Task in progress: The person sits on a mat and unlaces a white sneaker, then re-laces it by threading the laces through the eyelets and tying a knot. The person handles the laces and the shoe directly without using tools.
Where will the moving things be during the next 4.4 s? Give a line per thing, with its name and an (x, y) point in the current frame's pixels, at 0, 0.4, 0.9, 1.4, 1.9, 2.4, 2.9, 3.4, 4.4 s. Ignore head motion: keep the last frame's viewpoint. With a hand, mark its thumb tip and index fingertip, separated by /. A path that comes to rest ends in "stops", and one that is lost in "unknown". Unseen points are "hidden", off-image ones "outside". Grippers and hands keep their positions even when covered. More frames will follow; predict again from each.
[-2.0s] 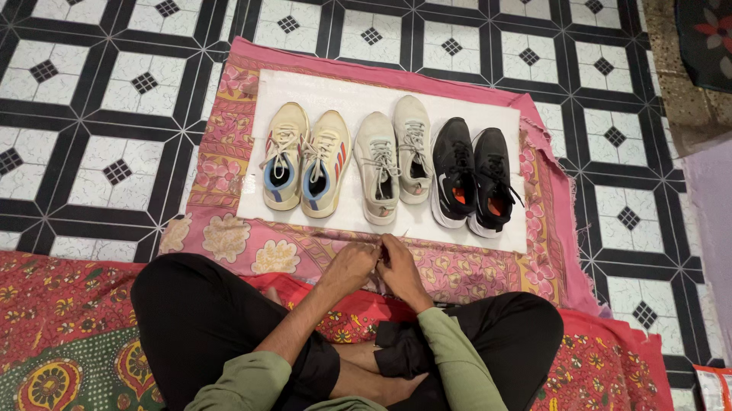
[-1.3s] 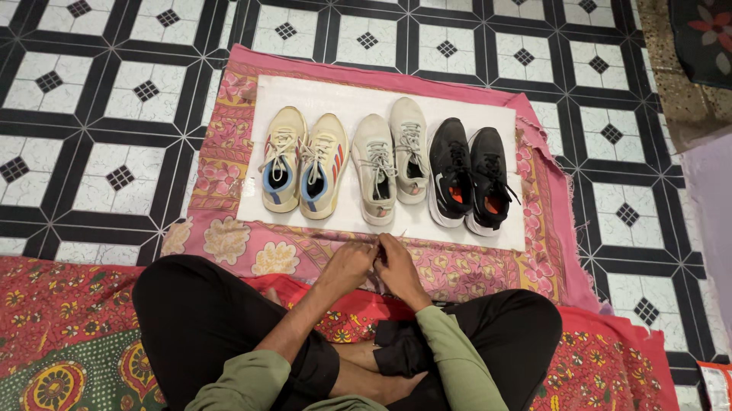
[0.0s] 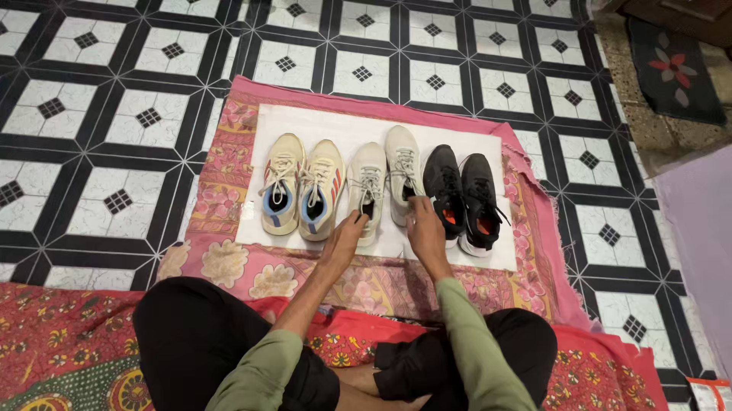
white sneaker: (404, 174) (410, 189) (392, 252) (389, 262) stops
white shoelace: (404, 169) (404, 169) (404, 169) (391, 268) (392, 269) (391, 263) (392, 270) (395, 261) (390, 258)
left hand: (361, 221)/(362, 221) (357, 228)/(364, 216) (360, 287)/(361, 271) (377, 280)/(374, 271) (366, 255)/(370, 258) (383, 279)/(384, 260) (383, 283)/(383, 267) (283, 232)/(279, 229) (374, 275)/(372, 262)
right hand: (408, 218)/(411, 202) (408, 239)/(407, 228) (375, 311)/(378, 303) (395, 282)/(406, 283) (389, 288)/(401, 272) (395, 265)/(396, 262) (413, 259)/(406, 271) (505, 257)/(504, 264) (397, 278)/(407, 262)

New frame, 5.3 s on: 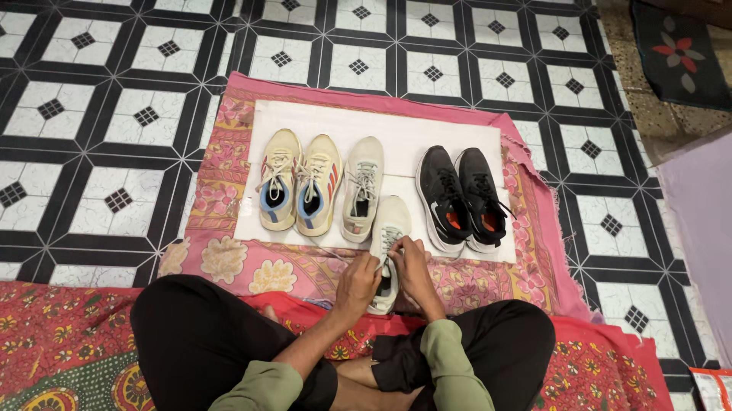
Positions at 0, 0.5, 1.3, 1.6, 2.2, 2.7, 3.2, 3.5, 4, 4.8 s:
right hand: (391, 254)/(395, 249) (395, 255)/(394, 244) (393, 258)/(396, 254) (387, 254)/(393, 253) (383, 250)/(389, 246) (390, 241)/(394, 250) (384, 249)/(394, 250) (392, 239)/(394, 248) (402, 235)/(403, 227) (443, 220)/(443, 217)

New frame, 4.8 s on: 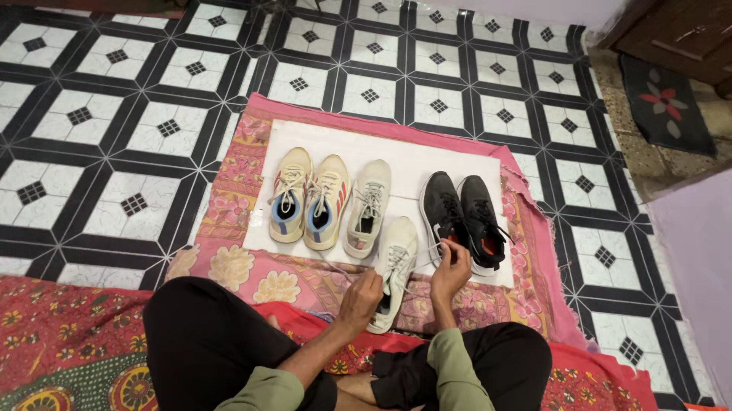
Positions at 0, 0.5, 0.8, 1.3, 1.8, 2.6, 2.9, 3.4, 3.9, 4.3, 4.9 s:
white shoelace: (403, 258) (392, 254) (393, 255) (403, 258) (393, 259) stops
left hand: (377, 284)/(377, 283) (376, 283)/(376, 282) (377, 283)/(376, 280) (378, 290)/(381, 287) (375, 287)/(378, 281) (376, 285)/(374, 284) (376, 284)/(373, 284) (376, 282)/(373, 283) (381, 281)/(375, 271) (378, 275)/(374, 266) (379, 266)/(374, 257)
right hand: (446, 242)/(445, 240) (392, 272)/(384, 266) (396, 269)/(389, 259) (426, 250)/(422, 246) (401, 267)/(400, 251) (430, 262)/(431, 240) (386, 272)/(379, 266) (389, 262)/(393, 259) (404, 256)/(413, 251) (396, 285)/(402, 280) (392, 287)/(399, 275)

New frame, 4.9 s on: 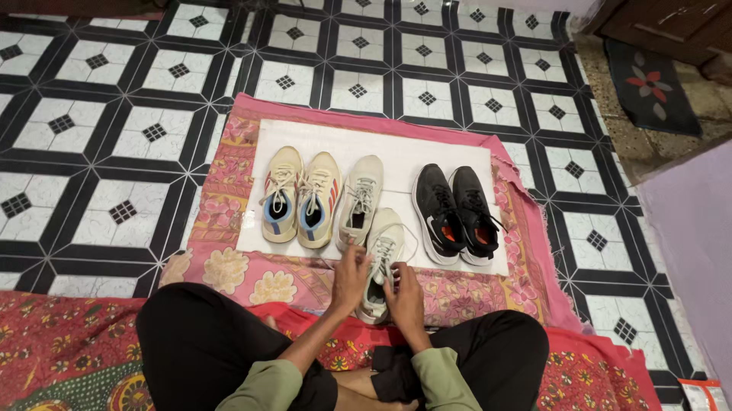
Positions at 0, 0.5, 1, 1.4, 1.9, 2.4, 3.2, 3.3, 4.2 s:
left hand: (372, 259)/(367, 251) (333, 219)/(328, 216) (374, 273)/(374, 250) (373, 271)/(370, 259) (366, 276)/(368, 262) (370, 274)/(363, 260) (372, 278)/(369, 266) stops
right hand: (386, 280)/(392, 268) (391, 281)/(395, 263) (413, 258)/(408, 256) (420, 264)/(443, 249) (380, 276)/(389, 265) (385, 272)/(389, 255) (390, 245)/(387, 250) (395, 246)/(391, 249) (389, 239)/(398, 238)

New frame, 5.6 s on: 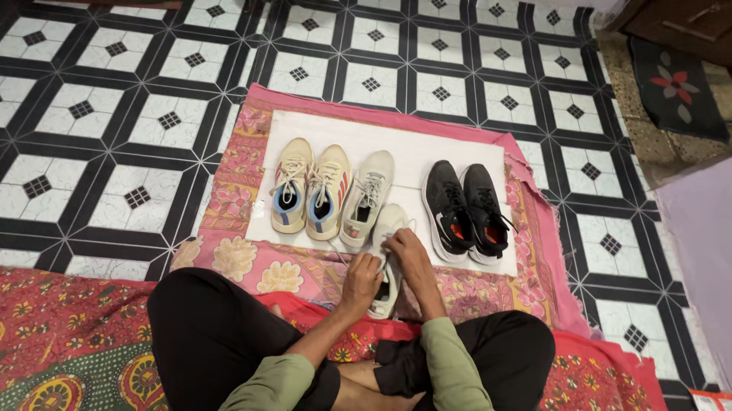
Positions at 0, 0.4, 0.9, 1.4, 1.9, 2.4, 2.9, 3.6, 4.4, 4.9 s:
white shoelace: (389, 239) (402, 245) (386, 241) (397, 240) (394, 248) (388, 249) (386, 243) (396, 243) (402, 244) (383, 243)
right hand: (390, 253)/(385, 247) (448, 229)/(446, 223) (389, 252)/(381, 243) (445, 235)/(446, 220) (417, 258)/(423, 247) (393, 256)/(393, 252) (386, 242)/(388, 246) (420, 227)/(416, 232) (435, 220)/(436, 219) (381, 252)/(374, 245)

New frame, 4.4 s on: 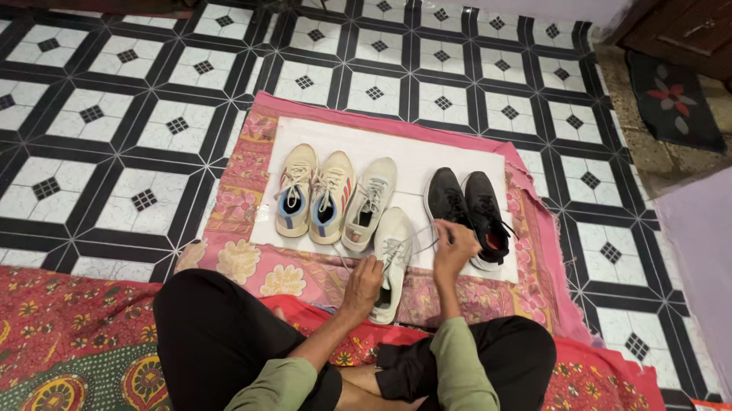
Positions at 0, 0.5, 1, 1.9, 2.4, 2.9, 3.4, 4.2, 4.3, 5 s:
white shoelace: (404, 248) (384, 247) (401, 250) (398, 246) (391, 247) (392, 252) (382, 242) (391, 249) stops
left hand: (377, 275)/(379, 268) (372, 271)/(374, 264) (376, 273)/(376, 265) (379, 277)/(380, 265) (379, 270)/(376, 260) (378, 272)/(375, 260) (379, 273)/(378, 258) (381, 259)/(373, 252) (383, 259)/(374, 250) (378, 262)/(375, 258)
right hand: (436, 225)/(437, 223) (382, 256)/(376, 249) (444, 228)/(442, 222) (413, 228)/(415, 224) (399, 263)/(400, 258) (400, 269)/(408, 259) (374, 240)/(376, 240) (396, 257)/(400, 256) (401, 248)/(403, 245) (399, 251)/(406, 246)

